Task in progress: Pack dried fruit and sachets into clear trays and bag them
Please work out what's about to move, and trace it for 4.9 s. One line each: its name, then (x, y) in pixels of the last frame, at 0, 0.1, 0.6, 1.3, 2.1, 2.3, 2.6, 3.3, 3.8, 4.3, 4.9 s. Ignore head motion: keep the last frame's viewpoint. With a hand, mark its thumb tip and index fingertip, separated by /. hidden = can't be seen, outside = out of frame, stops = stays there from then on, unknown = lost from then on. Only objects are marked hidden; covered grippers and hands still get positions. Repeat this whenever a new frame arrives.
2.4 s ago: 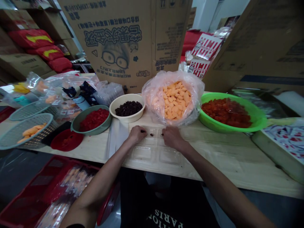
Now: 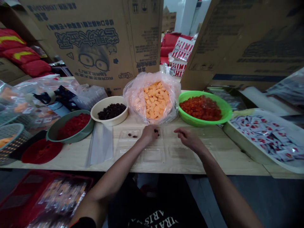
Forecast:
handful of dark dried fruit: (156, 132) (157, 132) (174, 128) (181, 129) (178, 130) (179, 130) (179, 130) hidden hidden hidden (126, 115)
left hand: (158, 134)/(160, 135) (157, 135)/(158, 136) (177, 132)/(178, 130) (182, 131)/(183, 131) (178, 134)/(180, 134) (179, 133)/(180, 133) (179, 134)/(179, 135) (194, 129)/(191, 130) (199, 134)/(199, 136) (193, 128)/(196, 132) (122, 110)/(128, 106)
right hand: (180, 133)/(174, 132) (180, 135)/(174, 134) (188, 130)/(182, 129) (196, 132)/(189, 130) (182, 134)/(179, 130) (190, 131)/(188, 131) (195, 134)/(190, 132) (214, 133)/(210, 131) (209, 135)/(203, 132) (215, 139)/(206, 134) (198, 117)/(197, 109)

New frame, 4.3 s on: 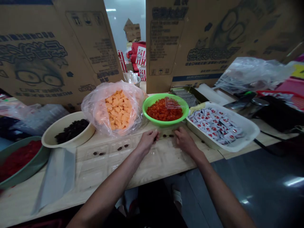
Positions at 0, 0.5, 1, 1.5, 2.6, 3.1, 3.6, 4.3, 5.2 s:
left hand: (158, 131)/(161, 135) (77, 130)/(85, 123) (76, 138)/(81, 134) (86, 154)/(92, 150) (86, 158)/(91, 159) (87, 159)/(91, 157) (90, 151)/(94, 152) unknown
right hand: (179, 137)/(172, 133) (164, 119)/(164, 111) (163, 114)/(163, 113) unknown

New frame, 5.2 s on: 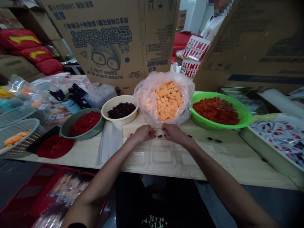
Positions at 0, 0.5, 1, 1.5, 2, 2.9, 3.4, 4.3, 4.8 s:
left hand: (151, 135)/(153, 135) (153, 139)/(154, 140) (163, 133)/(163, 135) (173, 131)/(175, 133) (220, 108)/(217, 110) (176, 133)/(177, 133) (177, 133)/(175, 135) (178, 134)/(177, 135) (174, 134)/(176, 134)
right hand: (166, 132)/(162, 131) (172, 133)/(168, 132) unknown

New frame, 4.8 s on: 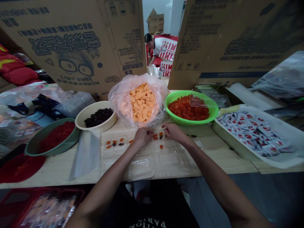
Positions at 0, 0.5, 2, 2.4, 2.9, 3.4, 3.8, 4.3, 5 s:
left hand: (152, 136)/(154, 135) (160, 140)/(162, 139) (167, 134)/(169, 135) (170, 128)/(172, 128) (180, 137)/(182, 138) (179, 135)/(179, 135) (179, 137)/(179, 137) (184, 135)/(185, 137) (182, 135)/(185, 136)
right hand: (166, 130)/(162, 129) (171, 132)/(167, 131) (182, 135)/(180, 134) (183, 134)/(175, 129) (187, 117)/(186, 112) (191, 128)/(187, 130) (190, 134)/(186, 136) (196, 121)/(192, 116) (195, 134)/(191, 133)

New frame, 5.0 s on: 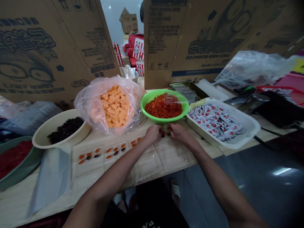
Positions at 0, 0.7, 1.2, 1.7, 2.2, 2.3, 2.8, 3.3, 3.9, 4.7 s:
left hand: (160, 134)/(163, 134) (161, 126)/(159, 126) (162, 127)/(160, 126) (159, 131)/(163, 131) (162, 136)/(165, 137) (156, 132)/(160, 131) (157, 135)/(159, 136) (168, 139)/(166, 139) (166, 140)/(165, 142) (140, 187)/(148, 176)
right hand: (171, 131)/(168, 131) (166, 126)/(165, 127) (163, 128)/(165, 130) (168, 137)/(166, 137) (169, 113)/(165, 109) (171, 114)/(166, 110) (166, 138)/(163, 136) (178, 134)/(172, 132) (173, 136)/(170, 136) (177, 135)/(177, 134)

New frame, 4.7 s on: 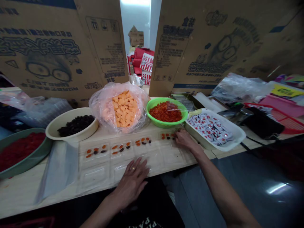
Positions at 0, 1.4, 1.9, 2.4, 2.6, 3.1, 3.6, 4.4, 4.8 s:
small white and red sachet: hidden hidden hidden (95, 147) (84, 153) (88, 160) hidden hidden hidden
small white and red sachet: hidden hidden hidden hidden (128, 140) (129, 149) (125, 156) stops
small white and red sachet: hidden hidden hidden (119, 146) (119, 146) (119, 146) (119, 146) (123, 138) hidden
left hand: (143, 181)/(151, 171) (111, 184)/(113, 172) (107, 145)/(111, 141) (95, 146)/(97, 145) (88, 151)/(89, 149) (84, 161)/(88, 156) (102, 171)/(105, 161) (106, 157)/(111, 150) (104, 154)/(109, 148)

